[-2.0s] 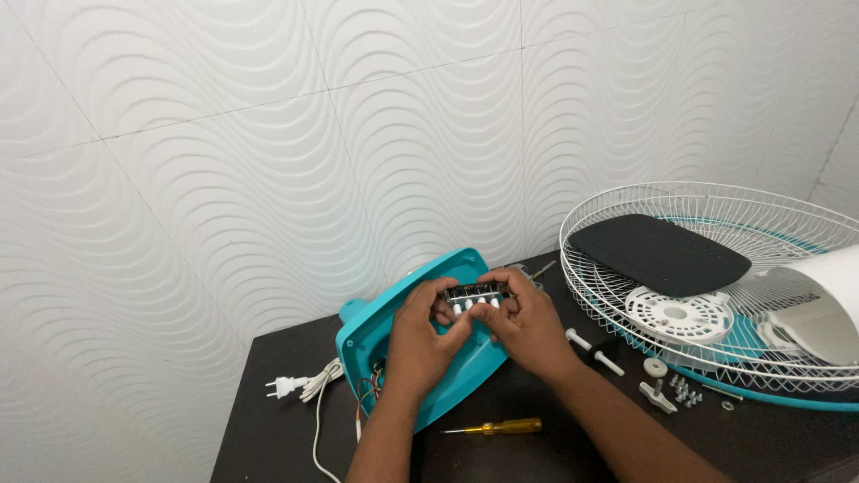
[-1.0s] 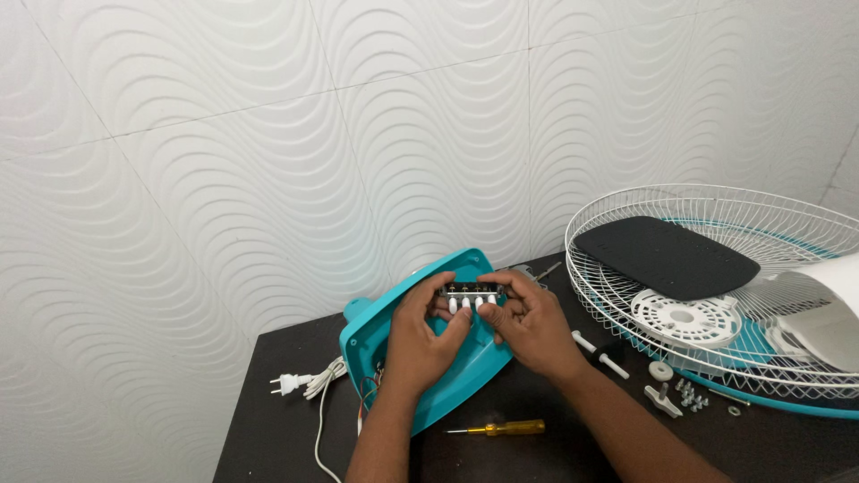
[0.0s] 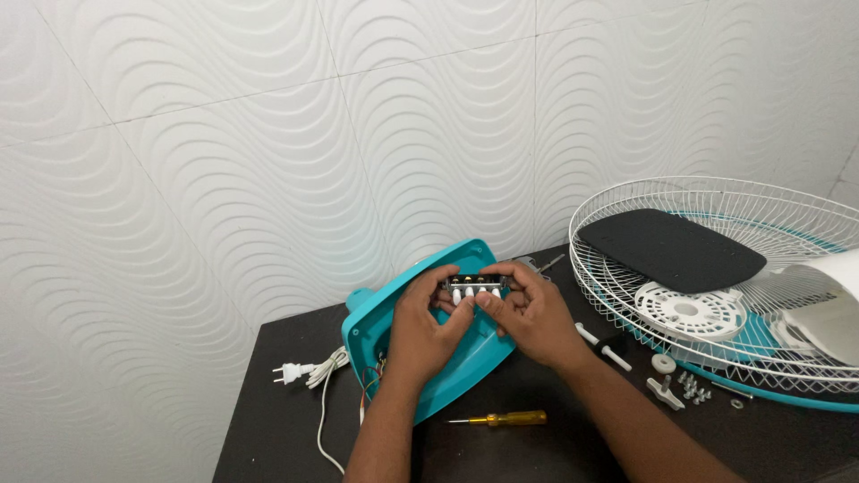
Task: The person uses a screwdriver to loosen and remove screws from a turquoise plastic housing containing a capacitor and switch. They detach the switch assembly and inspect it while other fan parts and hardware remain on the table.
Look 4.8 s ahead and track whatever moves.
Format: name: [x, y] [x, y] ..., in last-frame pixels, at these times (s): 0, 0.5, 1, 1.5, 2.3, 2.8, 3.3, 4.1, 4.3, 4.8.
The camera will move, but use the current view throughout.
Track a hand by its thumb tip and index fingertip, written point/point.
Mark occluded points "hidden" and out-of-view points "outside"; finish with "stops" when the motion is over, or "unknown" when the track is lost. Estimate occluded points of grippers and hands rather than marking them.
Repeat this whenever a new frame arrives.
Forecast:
right hand: [479, 300]/[482, 280] [481, 304]/[482, 282] [481, 305]/[484, 282] [484, 305]/[484, 278] [483, 314]/[483, 280] [495, 310]/[483, 278] [501, 307]/[482, 273] [508, 293]/[489, 271] [507, 292]/[492, 266] [496, 306]/[495, 264]

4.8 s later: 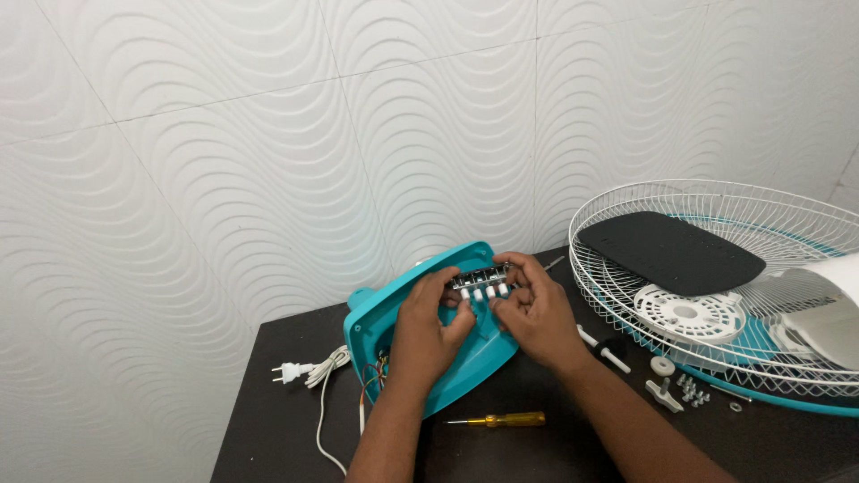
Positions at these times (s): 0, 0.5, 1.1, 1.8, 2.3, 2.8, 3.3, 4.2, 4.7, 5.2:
right hand: [497, 306]/[496, 265] [491, 306]/[493, 265] [500, 302]/[491, 266] [488, 311]/[494, 256] [491, 306]/[493, 257] [507, 298]/[494, 259] [508, 302]/[493, 264] [491, 303]/[489, 266] [487, 301]/[488, 260] [478, 311]/[489, 265]

